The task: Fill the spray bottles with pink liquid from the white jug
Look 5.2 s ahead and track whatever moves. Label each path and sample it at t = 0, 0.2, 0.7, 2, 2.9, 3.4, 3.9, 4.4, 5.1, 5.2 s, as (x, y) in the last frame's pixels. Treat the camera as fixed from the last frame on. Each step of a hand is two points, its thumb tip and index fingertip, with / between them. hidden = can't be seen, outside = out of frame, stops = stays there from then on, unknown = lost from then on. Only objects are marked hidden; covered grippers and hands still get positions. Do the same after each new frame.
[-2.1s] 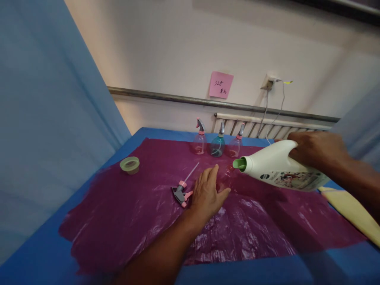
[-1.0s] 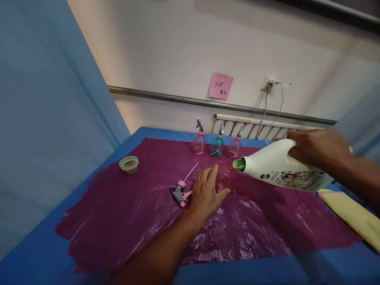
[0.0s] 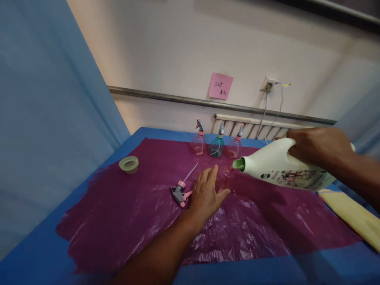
white detergent jug: (284, 167) (284, 167) (284, 167) (284, 166) (284, 166) (284, 166) (282, 168) (276, 166) (270, 163) (270, 164)
clear pink spray bottle: (224, 182) (224, 182) (224, 182) (224, 182) (224, 182) (224, 182) (224, 182) (220, 180) (217, 178) (217, 178)
left hand: (226, 190)/(219, 166) (225, 190)/(219, 166) (225, 190)/(218, 167) (225, 191)/(218, 166) (225, 191)/(218, 167) (225, 190)/(219, 166) (225, 190)/(218, 167) (223, 186)/(212, 164) (222, 183)/(207, 162) (220, 176)/(207, 157)

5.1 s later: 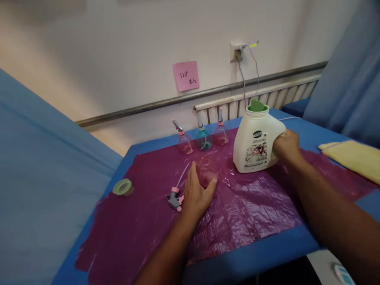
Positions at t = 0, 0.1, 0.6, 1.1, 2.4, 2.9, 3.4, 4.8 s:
gray and pink spray head: (174, 199) (174, 199) (174, 199) (172, 203) (212, 124) (200, 147) hidden (203, 156)
left hand: (213, 178)/(194, 162) (205, 174)/(189, 159) (169, 171)/(164, 170) (179, 208)/(174, 192) (211, 173)/(192, 154) (216, 179)/(201, 163) (216, 179)/(202, 162) (213, 160)/(201, 158)
right hand: (268, 134)/(269, 134) (270, 138)/(272, 132) (271, 139)/(272, 132) (280, 141)/(301, 113) (221, 129)/(216, 124) (203, 149)/(207, 152) unknown

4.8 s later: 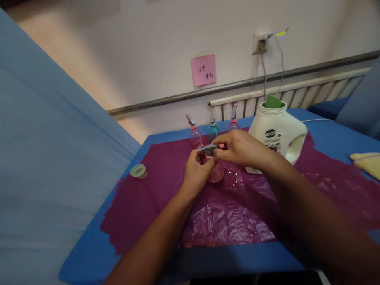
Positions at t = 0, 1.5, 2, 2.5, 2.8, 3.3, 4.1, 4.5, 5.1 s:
left hand: (219, 155)/(207, 152) (216, 155)/(207, 151) (215, 155)/(210, 152) (208, 173)/(195, 156) (178, 174)/(173, 166) (165, 176)/(161, 172) unknown
right hand: (218, 152)/(216, 155) (216, 151)/(216, 155) (216, 152)/(215, 156) (214, 153)/(215, 153) (211, 155)/(214, 152) (208, 157)/(207, 143) (208, 158)/(199, 139) (212, 157)/(205, 146) (210, 145)/(218, 149)

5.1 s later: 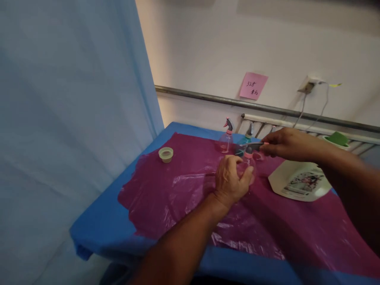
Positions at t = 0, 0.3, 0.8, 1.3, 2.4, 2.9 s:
clear pink spray bottle: (246, 170) (222, 150) (203, 143) (204, 139) stops
gray and pink spray head: (252, 148) (228, 128) (206, 126) (209, 124) stops
clear pink spray bottle: (226, 143) (226, 143) (226, 143) (225, 143) (242, 172) (240, 181)
gray and pink spray head: (229, 125) (229, 125) (228, 125) (227, 125) (255, 145) (257, 156)
left hand: (251, 170)/(243, 163) (259, 185)/(250, 190) (255, 188)/(249, 190) (255, 181)/(247, 187) (249, 182)/(238, 162) (252, 188)/(244, 167)
right hand: (261, 149)/(264, 155) (232, 130)/(236, 136) (206, 127)/(212, 132) (229, 125)/(231, 127) (262, 155)/(262, 146) (256, 165)/(256, 160)

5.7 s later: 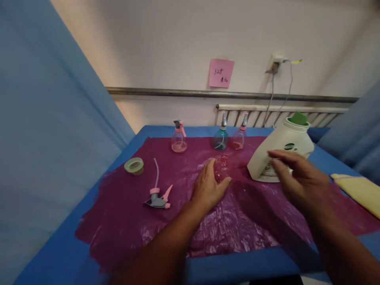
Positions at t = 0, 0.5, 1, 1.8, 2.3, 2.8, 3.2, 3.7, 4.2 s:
right hand: (262, 167)/(259, 156) (293, 154)/(297, 145) unknown

